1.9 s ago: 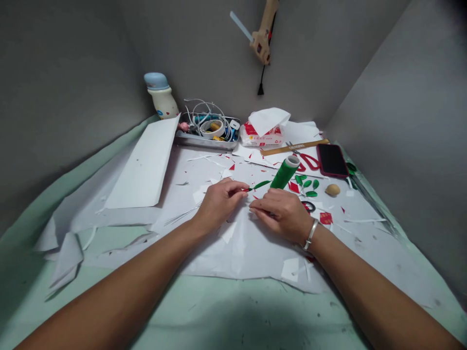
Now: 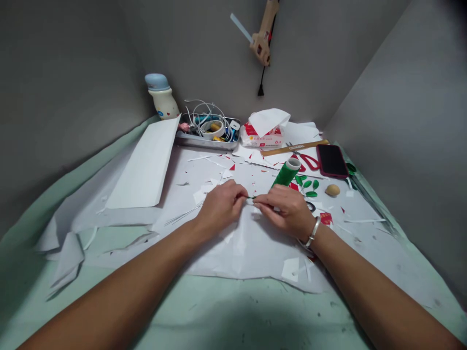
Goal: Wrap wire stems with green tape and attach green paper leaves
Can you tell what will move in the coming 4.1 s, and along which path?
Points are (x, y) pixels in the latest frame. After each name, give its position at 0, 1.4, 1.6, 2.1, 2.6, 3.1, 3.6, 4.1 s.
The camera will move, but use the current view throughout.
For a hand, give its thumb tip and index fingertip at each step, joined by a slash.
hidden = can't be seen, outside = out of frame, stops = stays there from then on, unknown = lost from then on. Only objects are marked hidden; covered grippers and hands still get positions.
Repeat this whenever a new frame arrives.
green leaf on a thin wire stem: (254, 198) (254, 202) (272, 213) (256, 201) (261, 187) (271, 211) (257, 204) (260, 186)
left hand: (243, 199)/(248, 200) (246, 202)/(250, 203) (256, 209)/(261, 212) (247, 203)/(252, 205) (244, 191)/(246, 192) (256, 209)/(258, 209) (247, 203)/(252, 205) (244, 191)/(245, 192)
right hand: (258, 206)/(254, 207) (259, 203)/(254, 204) (266, 192)/(262, 195) (259, 202)/(255, 204) (255, 210)/(251, 214) (264, 194)/(261, 197) (260, 201)/(255, 203) (253, 212)/(249, 216)

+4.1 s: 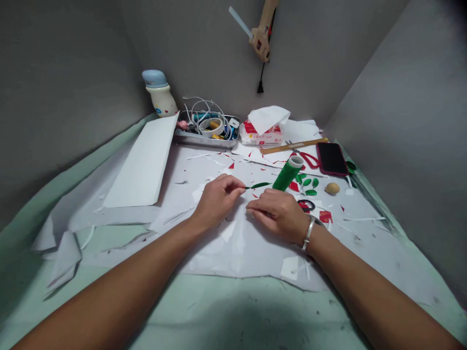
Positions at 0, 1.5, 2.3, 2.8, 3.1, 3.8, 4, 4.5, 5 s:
green leaf on a thin wire stem: (259, 185) (253, 202) (266, 211) (257, 190) (271, 212) (271, 214) (267, 189) (272, 216) (256, 205)
left hand: (243, 190)/(244, 190) (245, 201)/(249, 203) (250, 208)/(256, 210) (241, 193)/(245, 194) (255, 208)/(259, 211) (255, 211)/(260, 213) (252, 194)/(252, 194) (254, 211)/(259, 214) (246, 203)/(252, 204)
right hand: (252, 210)/(248, 214) (257, 204)/(252, 205) (264, 194)/(260, 197) (253, 208)/(249, 209) (265, 191)/(261, 195) (266, 191)/(262, 194) (260, 202)/(255, 205) (266, 191)/(262, 195) (259, 201)/(255, 203)

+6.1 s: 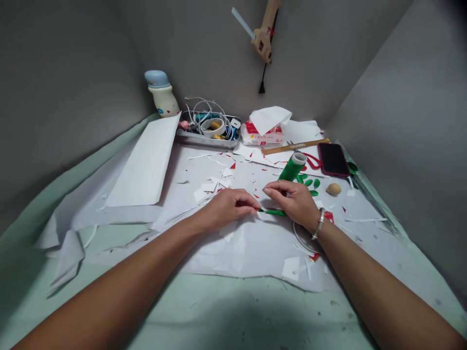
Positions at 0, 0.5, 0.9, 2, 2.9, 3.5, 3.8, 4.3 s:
green leaf on a thin wire stem: (273, 212) (275, 213) (259, 191) (273, 203) (259, 184) (267, 183) (261, 205) (261, 184)
left hand: (256, 212)/(261, 211) (256, 211)/(260, 214) (243, 195)/(247, 196) (255, 202)/(258, 203) (242, 189)/(245, 189) (250, 191)/(251, 190) (246, 202)/(253, 204) (244, 190)/(246, 189)
right hand: (266, 191)/(264, 194) (267, 190)/(264, 194) (256, 207)/(252, 208) (266, 193)/(262, 196) (254, 209)/(249, 212) (259, 201)/(254, 203) (260, 197)/(256, 198) (253, 210)/(250, 211)

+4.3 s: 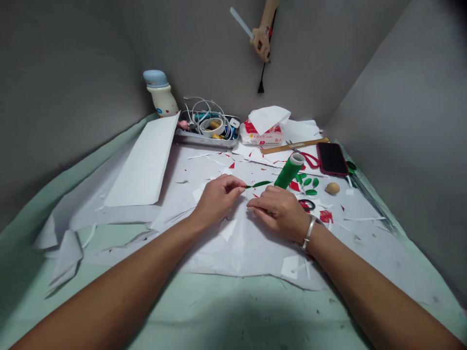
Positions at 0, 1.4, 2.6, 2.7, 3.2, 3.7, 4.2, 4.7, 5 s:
green leaf on a thin wire stem: (260, 184) (259, 189) (264, 181) (259, 182) (271, 194) (268, 213) (250, 195) (262, 176) (259, 178)
left hand: (243, 189)/(245, 189) (243, 192)/(246, 192) (246, 188)/(247, 189) (242, 188)/(243, 188) (250, 195)/(252, 197) (250, 205)/(256, 209) (243, 195)/(247, 196) (248, 187)/(247, 187) (247, 188)/(245, 188)
right hand: (252, 209)/(249, 211) (253, 210)/(249, 211) (257, 202)/(252, 205) (252, 208)/(248, 210) (264, 193)/(261, 196) (265, 190)/(261, 193) (253, 204)/(248, 205) (258, 198)/(253, 201) (254, 199)/(251, 191)

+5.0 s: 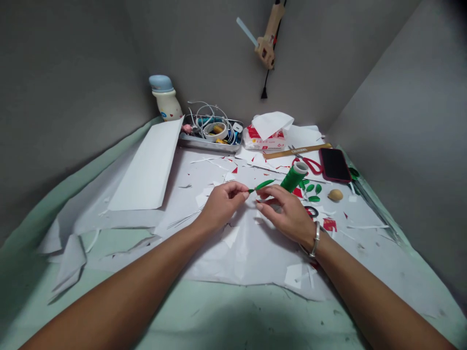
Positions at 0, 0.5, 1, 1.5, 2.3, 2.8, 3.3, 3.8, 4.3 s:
green leaf on a thin wire stem: (263, 185) (265, 185) (267, 185) (270, 192) (273, 187) (270, 191) (272, 195) (267, 193) (262, 188)
left hand: (251, 194)/(249, 195) (251, 194)/(249, 195) (252, 196)/(251, 196) (252, 200)/(254, 201) (257, 196)/(256, 195) (254, 202)/(254, 200) (255, 203)/(255, 203) (250, 200)/(251, 204) (247, 195)/(246, 198)
right hand: (259, 206)/(255, 198) (255, 205)/(257, 215) (265, 198)/(263, 194) (256, 199)/(255, 202) (259, 193)/(263, 206) (258, 197)/(261, 210) (259, 200)/(260, 213) (258, 209)/(252, 208) (257, 216)/(253, 216)

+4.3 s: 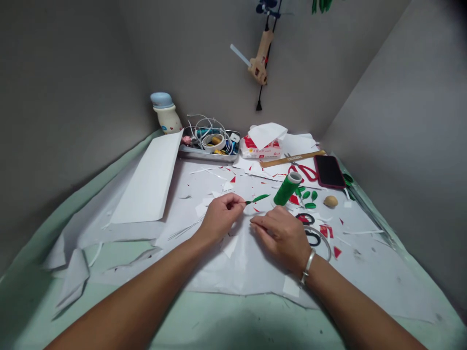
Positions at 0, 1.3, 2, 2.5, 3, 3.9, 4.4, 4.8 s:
green leaf on a thin wire stem: (259, 198) (261, 209) (258, 200) (273, 211) (273, 233) (273, 207) (277, 235) (260, 202)
left hand: (245, 205)/(245, 208) (245, 214)/(249, 216) (242, 206)/(245, 208) (255, 214)/(256, 215) (254, 228)/(260, 231) (254, 212)/(255, 214) (257, 227)/(262, 230) (244, 208)/(247, 210)
right hand: (255, 225)/(251, 225) (259, 220)/(254, 221) (255, 225)/(251, 226) (262, 214)/(258, 217) (269, 208)/(265, 211) (263, 214)/(259, 218) (269, 208)/(266, 211) (256, 227)/(252, 227)

